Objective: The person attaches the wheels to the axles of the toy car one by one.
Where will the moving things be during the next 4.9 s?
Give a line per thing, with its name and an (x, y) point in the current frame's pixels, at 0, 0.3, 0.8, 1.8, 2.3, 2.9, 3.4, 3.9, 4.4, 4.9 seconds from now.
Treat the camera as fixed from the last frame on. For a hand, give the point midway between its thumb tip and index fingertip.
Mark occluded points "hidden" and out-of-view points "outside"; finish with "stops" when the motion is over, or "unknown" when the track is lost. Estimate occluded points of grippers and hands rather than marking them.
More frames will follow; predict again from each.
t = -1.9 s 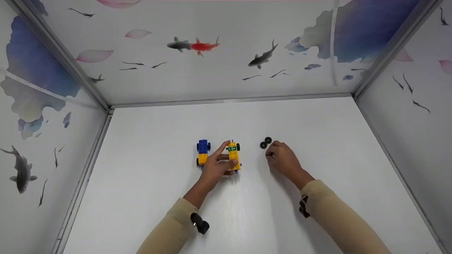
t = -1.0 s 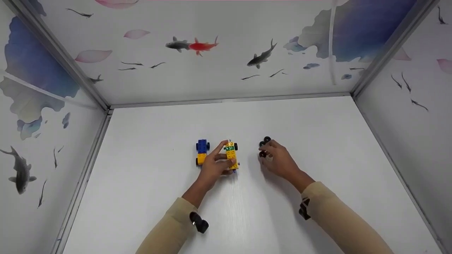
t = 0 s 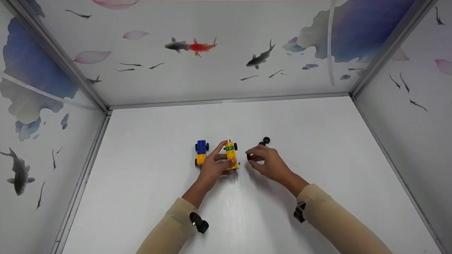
small black toy wheel: (249, 157) (248, 159) (246, 160) (244, 161) (244, 162) (244, 161) (243, 162) stops
right hand: (250, 160) (248, 161) (247, 162) (244, 163) (243, 163) (243, 162) (243, 162) (243, 164) (242, 165) (242, 157)

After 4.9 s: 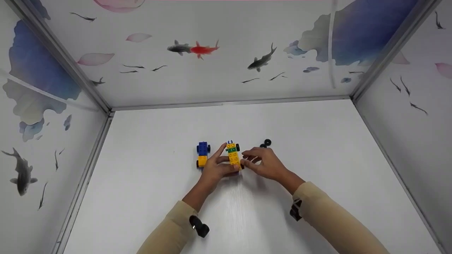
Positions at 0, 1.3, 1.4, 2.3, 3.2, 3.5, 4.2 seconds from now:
yellow and green toy car: (234, 157) (240, 161) (240, 161) (239, 159) (235, 165) stops
small black toy wheel: (242, 166) (248, 170) (248, 170) (230, 165) hidden hidden hidden
left hand: (235, 154) (241, 157) (241, 157) (230, 147) (234, 144) (235, 145) (238, 150)
right hand: (243, 159) (239, 145) (239, 145) (246, 152) (239, 174) (237, 176) (239, 172)

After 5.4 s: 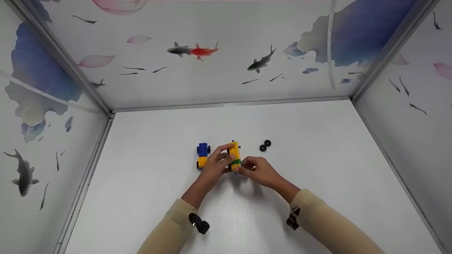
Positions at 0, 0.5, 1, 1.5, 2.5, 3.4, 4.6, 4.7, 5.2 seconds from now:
small black toy wheel: (268, 143) (268, 143) (268, 143) (267, 143) (274, 152) (255, 148) (242, 150) stops
right hand: (240, 170) (252, 167) (265, 156) (270, 150) (274, 155) (256, 150) (245, 151) stops

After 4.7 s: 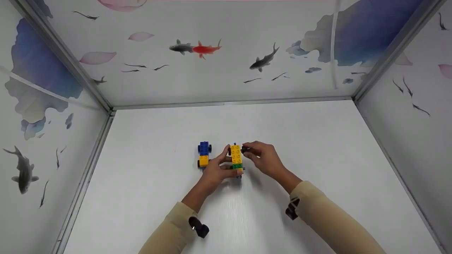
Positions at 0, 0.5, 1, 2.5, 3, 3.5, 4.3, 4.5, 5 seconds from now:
small black toy wheel: (264, 147) (264, 147) (264, 147) (264, 147) (264, 147) (264, 147) (267, 154) stops
right hand: (246, 151) (246, 151) (246, 151) (246, 150) (248, 150) (264, 150) (270, 157) (271, 159) (266, 158)

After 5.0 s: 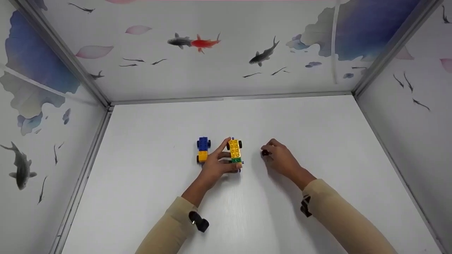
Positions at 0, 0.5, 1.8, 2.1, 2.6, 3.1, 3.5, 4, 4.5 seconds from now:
small black toy wheel: (265, 152) (255, 153) (247, 159) stops
right hand: (266, 154) (255, 156) (247, 162) (245, 161) stops

